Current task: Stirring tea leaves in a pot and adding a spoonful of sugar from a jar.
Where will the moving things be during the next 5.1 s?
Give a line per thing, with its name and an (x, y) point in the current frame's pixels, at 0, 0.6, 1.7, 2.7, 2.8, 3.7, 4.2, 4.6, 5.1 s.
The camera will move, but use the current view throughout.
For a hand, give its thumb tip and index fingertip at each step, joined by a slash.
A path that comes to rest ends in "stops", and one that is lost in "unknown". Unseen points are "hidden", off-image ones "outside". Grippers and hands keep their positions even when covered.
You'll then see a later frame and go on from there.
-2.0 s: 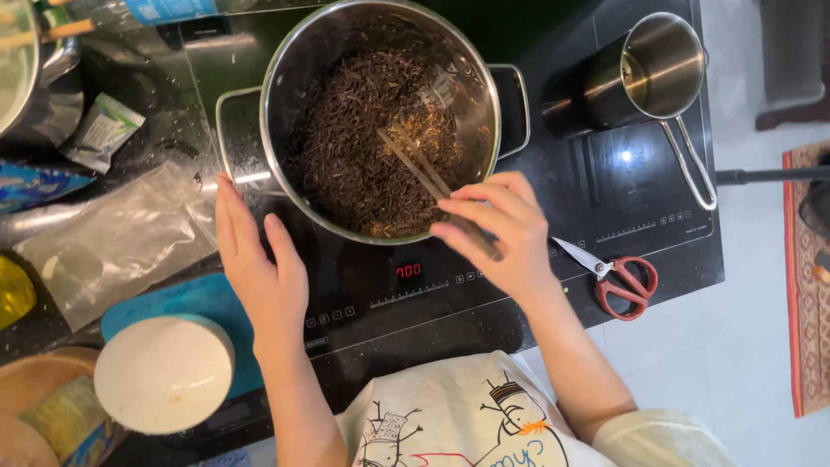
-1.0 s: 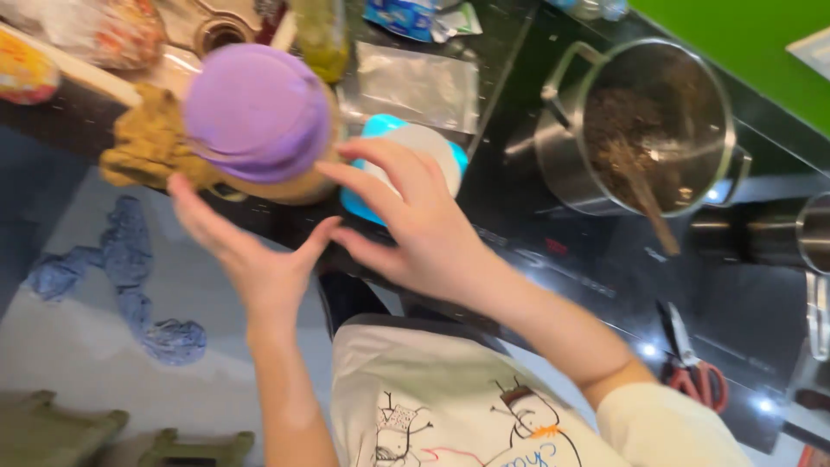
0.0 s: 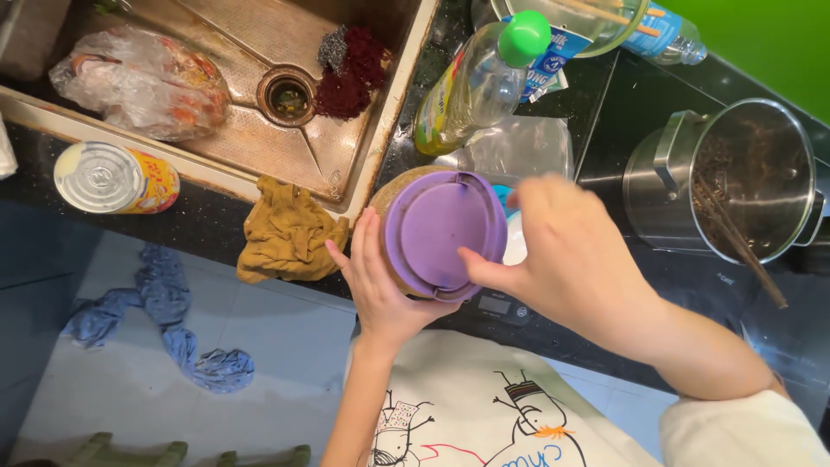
clear plastic jar of brown sugar: (425, 233) (426, 226) (435, 250) (446, 250) (447, 250) (634, 370) (747, 424) (785, 371) (737, 340)
purple jar lid with handle: (445, 233) (450, 230) (566, 250) stops
metal spoon: hidden hidden (427, 240) (449, 276) (452, 285) (651, 382) (735, 413) (754, 365) (765, 220)
left hand: (466, 288)/(372, 219) (466, 293)/(377, 212) (453, 287)/(367, 238) (451, 288)/(400, 250) (454, 288)/(399, 248) (564, 370)/(520, 331) (639, 383)/(643, 359) (703, 426)/(695, 311) (676, 398)/(652, 296)
right hand: (466, 256)/(496, 212) (516, 262)/(487, 233) (535, 312)/(497, 271) (470, 298)/(483, 303) (467, 299)/(479, 307) (739, 422)/(714, 415) (825, 453)/(786, 440) outside/(808, 400) (798, 240)/(779, 245)

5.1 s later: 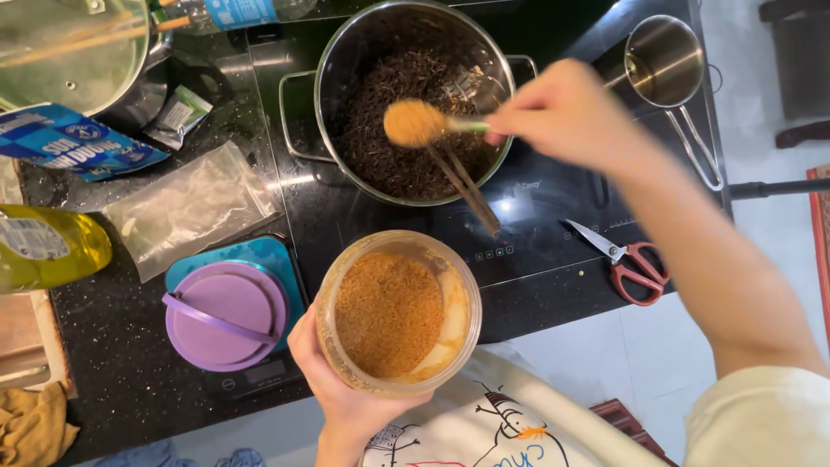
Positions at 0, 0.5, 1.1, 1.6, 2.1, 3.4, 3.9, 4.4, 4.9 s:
pair of dark wooden chopsticks: (462, 179) (462, 179) (462, 179) (462, 179) (462, 179) (462, 179) (462, 179) (496, 151) (532, 120)
clear plastic jar of brown sugar: (398, 310) (382, 329) outside (55, 413) (120, 372) (128, 335) stops
purple jar lid with handle: (226, 315) (226, 315) (226, 315) (194, 287) (57, 401) (82, 366) stops
metal spoon: (450, 125) (451, 118) (269, 448) (269, 448) hidden hidden hidden hidden hidden
left hand: (439, 372)/(323, 303) (432, 388)/(307, 318) (267, 457)/(224, 378) (206, 408)/(22, 430) (241, 375)/(88, 363) (253, 397)/(57, 388) (346, 360)/(258, 358) (332, 241)/(296, 233) (335, 248)/(298, 230)
right hand: (496, 122)/(493, 134) (512, 125)/(508, 137) (400, 254)/(388, 252) (252, 261)/(252, 241) (140, 390)/(101, 384) (54, 446)/(48, 358) (516, 205)/(563, 161) (477, 152)/(484, 152) (510, 137)/(505, 123)

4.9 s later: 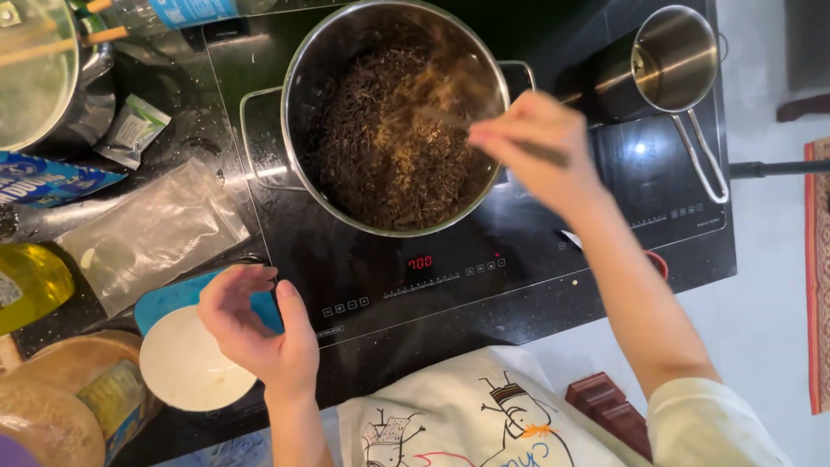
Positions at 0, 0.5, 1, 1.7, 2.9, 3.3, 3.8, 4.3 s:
pair of dark wooden chopsticks: (499, 137) (439, 197) (419, 128) (458, 124) (516, 163) (478, 212) (411, 169) (449, 137)
left hand: (286, 282)/(239, 270) (279, 280)/(236, 269) (281, 277)/(251, 264) (284, 277)/(255, 265) (252, 180)/(237, 150) (246, 179)/(229, 148) (239, 177)/(221, 145) (237, 173)/(220, 139)
right hand: (480, 146)/(474, 131) (430, 195)/(421, 200) (397, 128)/(389, 124) (448, 108)/(442, 118) (516, 158)/(500, 166) (472, 215)/(465, 216) (409, 184)/(403, 167) (444, 151)/(443, 143)

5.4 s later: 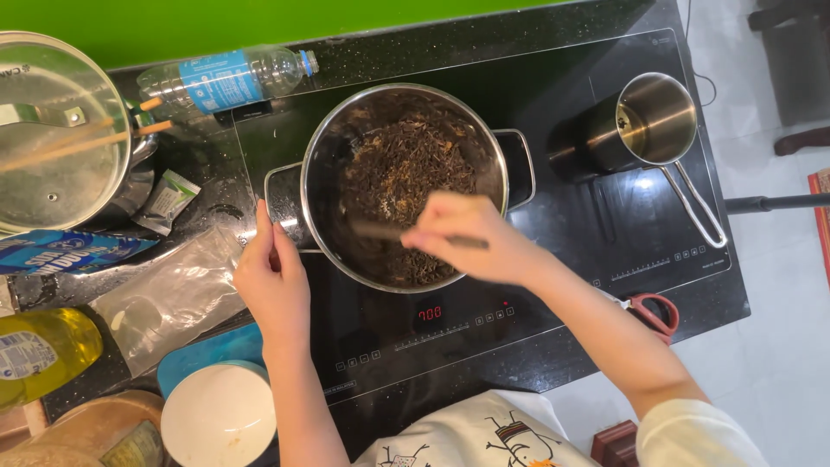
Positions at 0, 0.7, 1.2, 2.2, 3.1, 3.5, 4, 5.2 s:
pair of dark wooden chopsticks: (421, 237) (490, 191) (444, 269) (457, 285) (506, 211) (423, 214) (496, 162) (451, 233)
right hand: (418, 243)/(408, 236) (500, 194)/(488, 188) (451, 282)/(442, 272) (466, 292)/(457, 284) (485, 195)/(490, 206) (416, 195)/(416, 210) (491, 159)/(492, 158) (440, 215)/(441, 231)

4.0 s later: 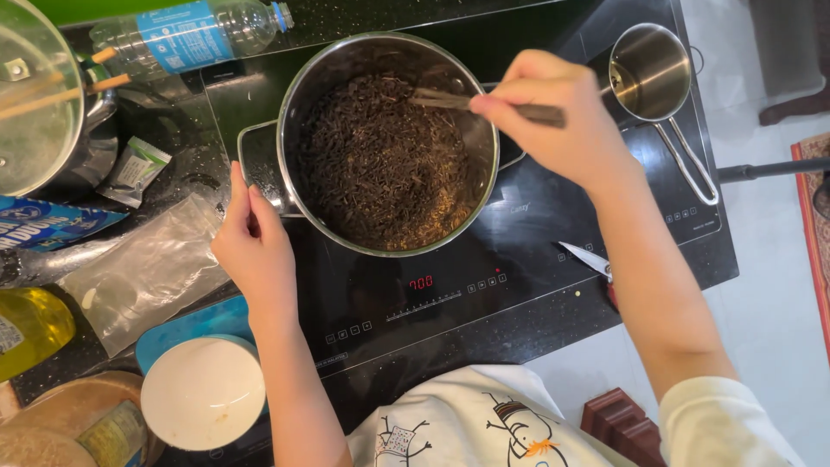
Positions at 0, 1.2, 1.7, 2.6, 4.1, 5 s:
pair of dark wooden chopsticks: (488, 106) (442, 187) (454, 216) (485, 134) (479, 226) (470, 227)
left hand: (253, 191)/(234, 162) (256, 194)/(235, 165) (261, 195)/(239, 166) (263, 198)/(242, 170) (264, 202)/(243, 174) (265, 203)/(242, 177)
right hand: (483, 103)/(483, 103) (430, 168)/(431, 186) (458, 193)/(453, 206) (488, 114)/(483, 130) (487, 232)/(481, 222) (485, 238)/(477, 228)

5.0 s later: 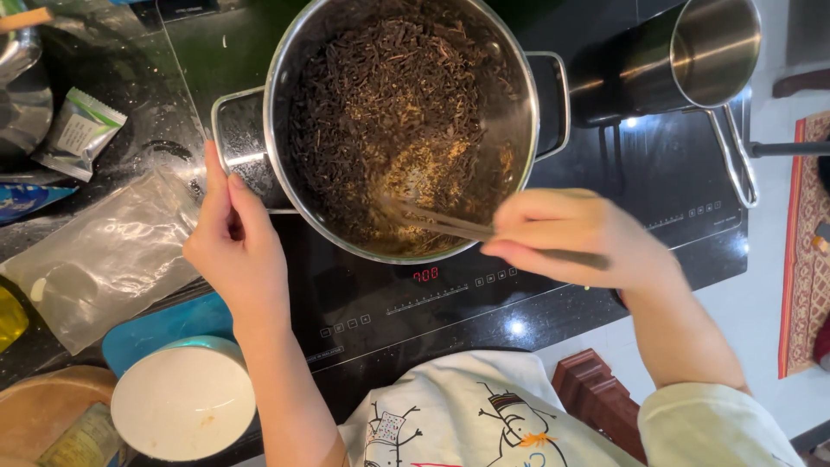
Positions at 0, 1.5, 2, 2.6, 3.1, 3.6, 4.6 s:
pair of dark wooden chopsticks: (493, 235) (504, 112) (425, 140) (527, 110) (535, 207) (485, 193) (529, 166)
right hand: (509, 250)/(502, 238) (491, 125)/(487, 108) (418, 154)/(407, 142) (516, 107)/(517, 110) (533, 214)/(517, 210) (493, 204)/(479, 197) (527, 153)/(517, 159)

